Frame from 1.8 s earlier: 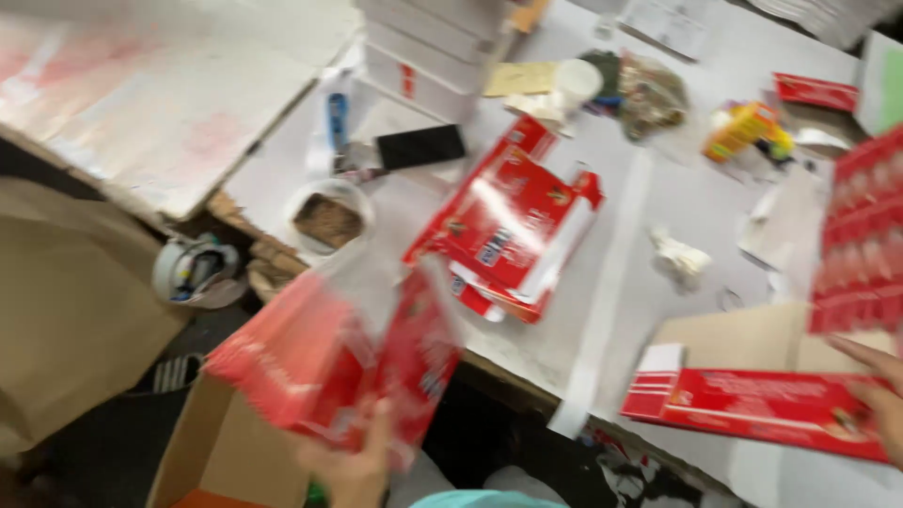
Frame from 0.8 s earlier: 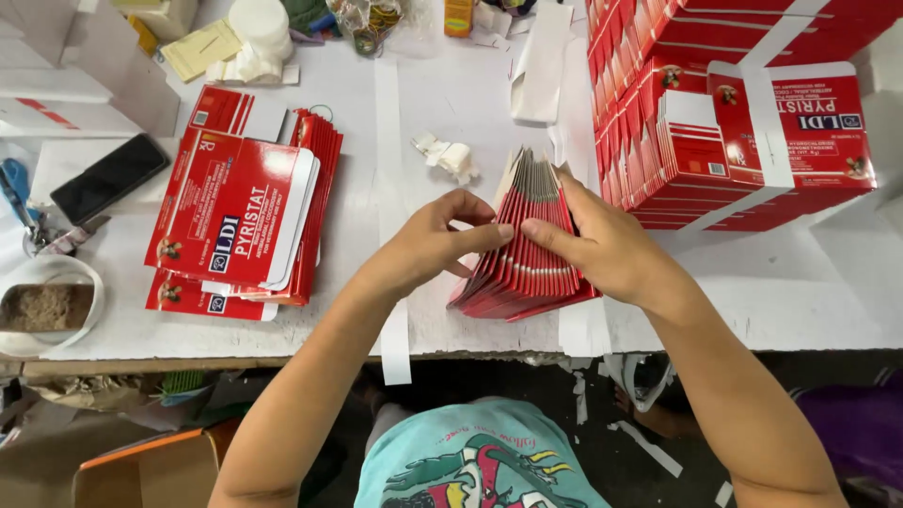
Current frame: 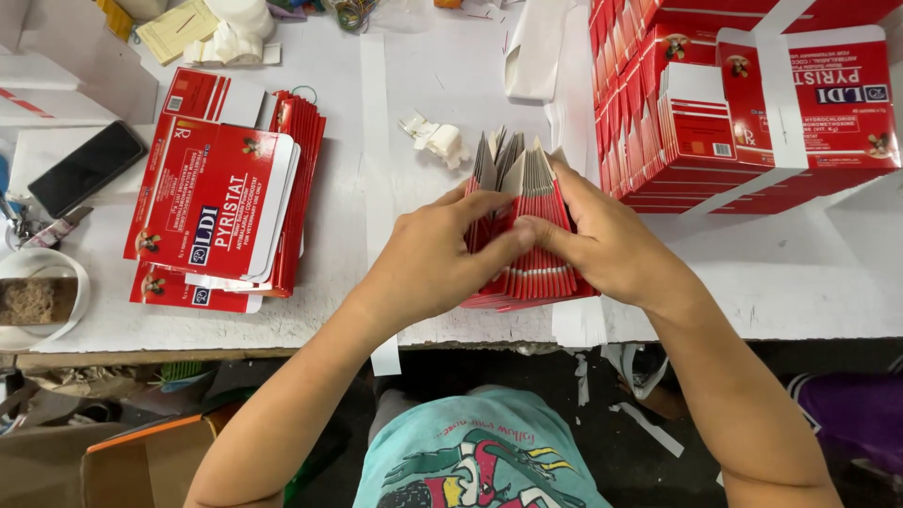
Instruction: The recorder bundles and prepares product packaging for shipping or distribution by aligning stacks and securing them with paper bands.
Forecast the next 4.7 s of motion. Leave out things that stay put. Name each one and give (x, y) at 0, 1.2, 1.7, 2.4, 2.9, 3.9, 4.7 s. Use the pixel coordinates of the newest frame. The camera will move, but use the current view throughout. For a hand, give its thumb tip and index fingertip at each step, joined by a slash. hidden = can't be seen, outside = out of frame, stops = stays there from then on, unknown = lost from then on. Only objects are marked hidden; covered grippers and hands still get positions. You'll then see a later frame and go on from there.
fanned bundle of flat red cartons: (522, 226) (521, 235) (505, 245) (524, 238) (539, 240) (535, 238) (565, 244)
left hand: (506, 236)/(506, 194) (402, 191)/(415, 145) (226, 261)/(209, 245) (539, 241)/(501, 181) (529, 233)/(527, 191) (533, 243)/(532, 179) (566, 301)/(533, 214)
right hand: (516, 225)/(534, 151) (528, 226)/(543, 148) (533, 221)/(553, 145) (530, 219)/(561, 135) (533, 217)/(553, 146) (536, 218)/(530, 157) (552, 253)/(532, 166)

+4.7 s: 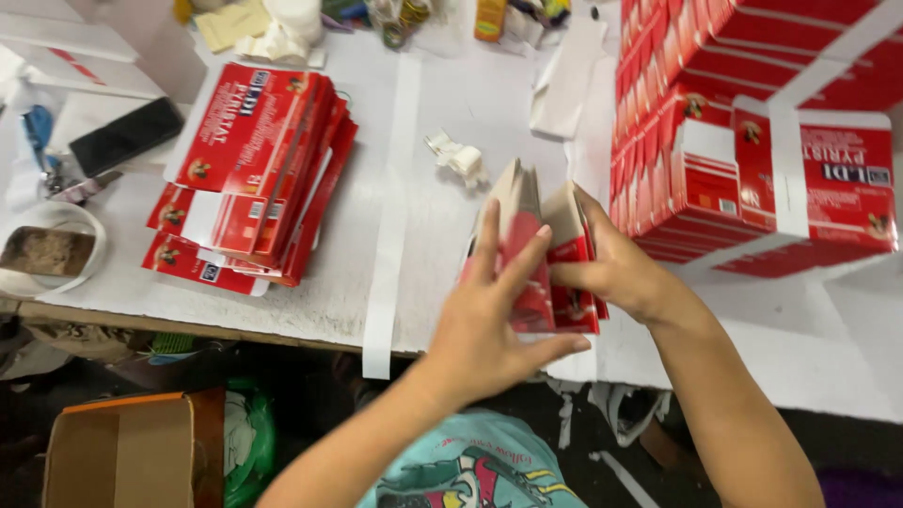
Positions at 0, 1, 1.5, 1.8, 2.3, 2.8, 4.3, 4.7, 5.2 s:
large stack of flat red cartons: (250, 198) (269, 191) (270, 188) (279, 195) (285, 207) (274, 222) (382, 208) (388, 230) (390, 319)
fanned bundle of flat red cartons: (567, 268) outside outside outside outside outside hidden hidden hidden
left hand: (561, 318)/(541, 229) (219, 171)/(181, 137) (170, 170)/(155, 170) (181, 164)/(208, 183) (192, 173)/(212, 198) (195, 187)/(210, 200) (362, 303)/(367, 300) (327, 321)/(331, 317) (260, 211)/(316, 231)
right hand: (554, 271)/(546, 188) (636, 14)/(638, 8) outside (337, 95)/(350, 95) (349, 178)/(325, 197) (357, 180)/(323, 196) (387, 236)/(380, 122) (415, 281)/(385, 155) (460, 250)/(435, 210)

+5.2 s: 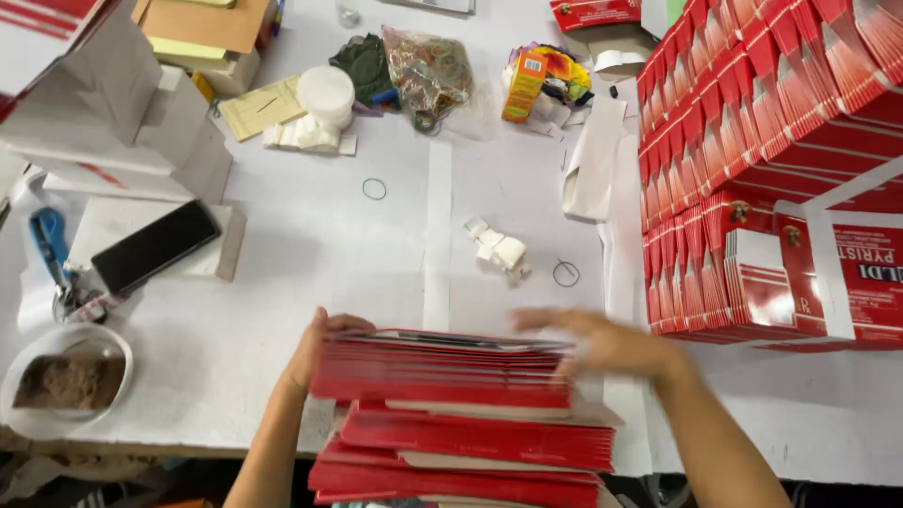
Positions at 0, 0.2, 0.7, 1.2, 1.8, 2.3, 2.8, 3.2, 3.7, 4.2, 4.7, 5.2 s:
large stack of flat red cartons: (459, 416) (471, 388) (473, 318) (477, 379) (479, 371) (477, 355) (473, 349) (474, 353) (472, 404) (475, 352) (470, 356) (469, 362)
left hand: (318, 306)/(369, 318) (361, 316)/(389, 316) (342, 226)/(384, 227) (359, 282)/(389, 276) (415, 360)/(353, 238) (412, 368)/(385, 233) (401, 386)/(390, 241) (400, 370)/(368, 241) (357, 303)/(392, 328) (317, 305)/(348, 270) (406, 357)/(382, 291) (362, 391)/(352, 319)
right hand: (563, 379)/(516, 320) (620, 291)/(556, 288) (601, 237)/(569, 242) (595, 305)/(567, 310) (571, 310)/(564, 296) (560, 284)/(559, 271) (512, 392)/(512, 268) (492, 384)/(497, 274) (513, 478)/(489, 352) (486, 428)/(484, 306) (483, 436)/(479, 308) (474, 421)/(451, 304)

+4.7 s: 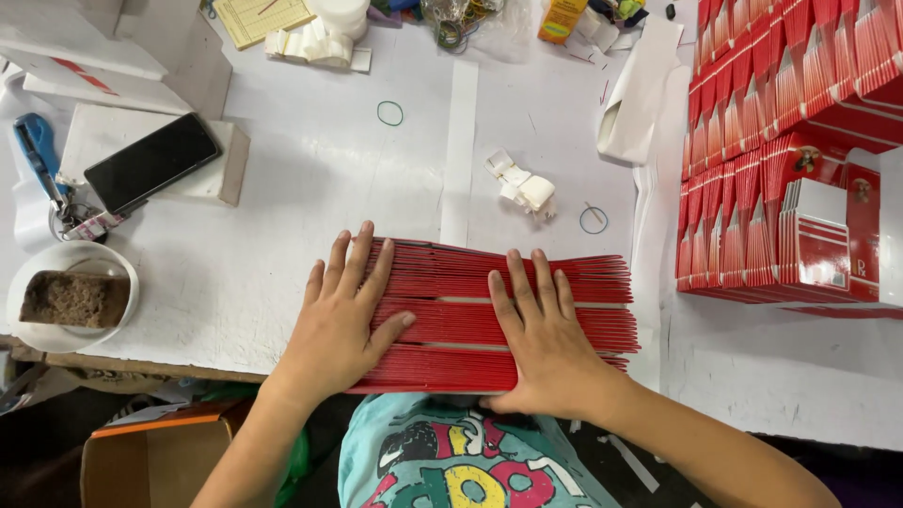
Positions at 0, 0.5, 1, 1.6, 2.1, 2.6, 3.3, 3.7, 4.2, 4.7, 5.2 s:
large stack of flat red cartons: (480, 322) (479, 329) (466, 292) (456, 361) (466, 395) (470, 393) (470, 380) (465, 381) (471, 384) (472, 401) (462, 414)
small stack of flat red cartons: hidden hidden hidden hidden hidden hidden hidden hidden hidden (451, 263) (463, 231)
left hand: (410, 319)/(386, 245) (361, 356)/(351, 276) (325, 341)/(360, 314) (298, 329)/(349, 269) (412, 421)/(343, 274) (307, 363)/(356, 287) (308, 389)/(361, 298) (309, 375)/(352, 289) (392, 300)/(395, 295) (375, 280)/(383, 219) (405, 236)/(401, 238)
right hand: (487, 403)/(493, 270) (479, 388)/(462, 264) (481, 334)/(470, 220) (532, 389)/(525, 343) (612, 293)/(513, 291) (574, 320)/(528, 297) (590, 320)/(541, 285) (603, 332)/(544, 287) (544, 346)/(532, 241) (526, 279)/(472, 266) (470, 326)/(430, 313)

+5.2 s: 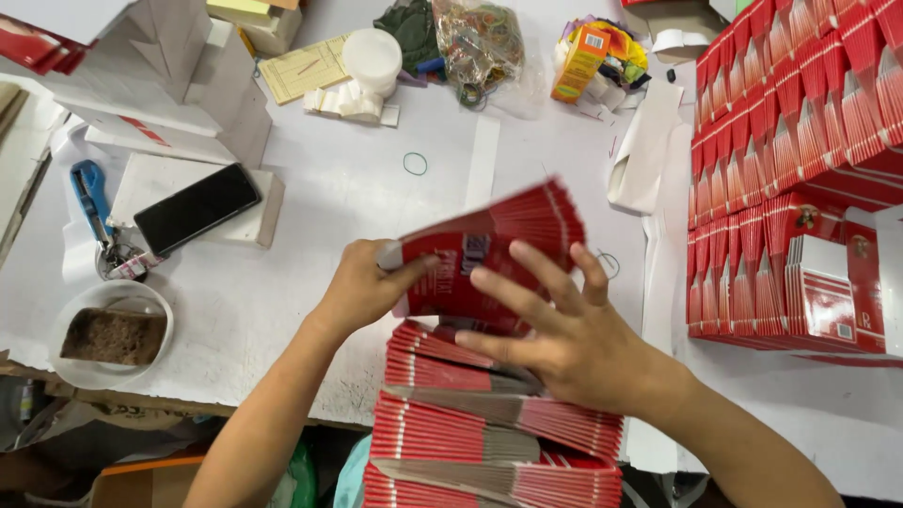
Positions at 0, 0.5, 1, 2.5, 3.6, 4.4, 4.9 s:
large stack of flat red cartons: (491, 430) (483, 417) (489, 399) (502, 397) (499, 419) (502, 404) (487, 360)
small stack of flat red cartons: (487, 261) (340, 221) (367, 149) (340, 213) stops
left hand: (432, 265)/(427, 266) (295, 261)/(287, 256) (313, 58)/(316, 36) (403, 301)/(409, 243) (411, 330)/(406, 257) (456, 466)/(477, 339) (459, 351)/(481, 296)
right hand: (497, 348)/(461, 335) (508, 360)/(460, 348) (502, 360)/(460, 343) (518, 352)/(475, 317) (486, 308)/(434, 276) (448, 248)/(422, 194) (799, 285)/(851, 217)

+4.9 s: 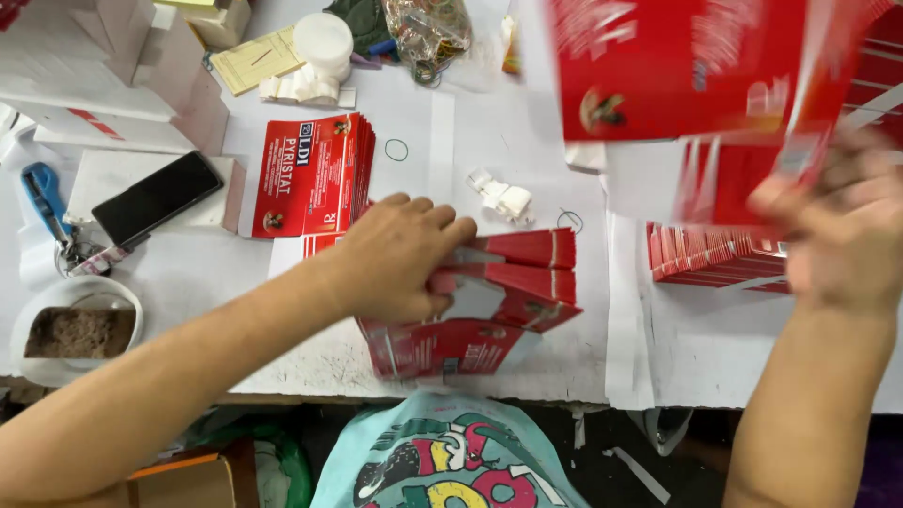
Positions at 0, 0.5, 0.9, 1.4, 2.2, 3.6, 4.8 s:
large stack of flat red cartons: (473, 299) (470, 291) (472, 384) (475, 351) (469, 367) (622, 351) (635, 335)
white paper band strip: (442, 148) (442, 148) (442, 148) (442, 148) (442, 148) (471, 236) (487, 246)
left hand: (445, 294)/(462, 238) (448, 261)/(476, 209) (451, 377)/(468, 319) (313, 343)/(368, 281) (374, 404)/(359, 312) (472, 366)/(469, 298) (484, 366)/(482, 293)
right hand: (749, 192)/(787, 124) (575, 390)/(582, 358) (513, 387)/(513, 361) (513, 330)/(493, 300) (539, 340)/(516, 329) (597, 356)/(681, 285) (628, 333)/(718, 283)

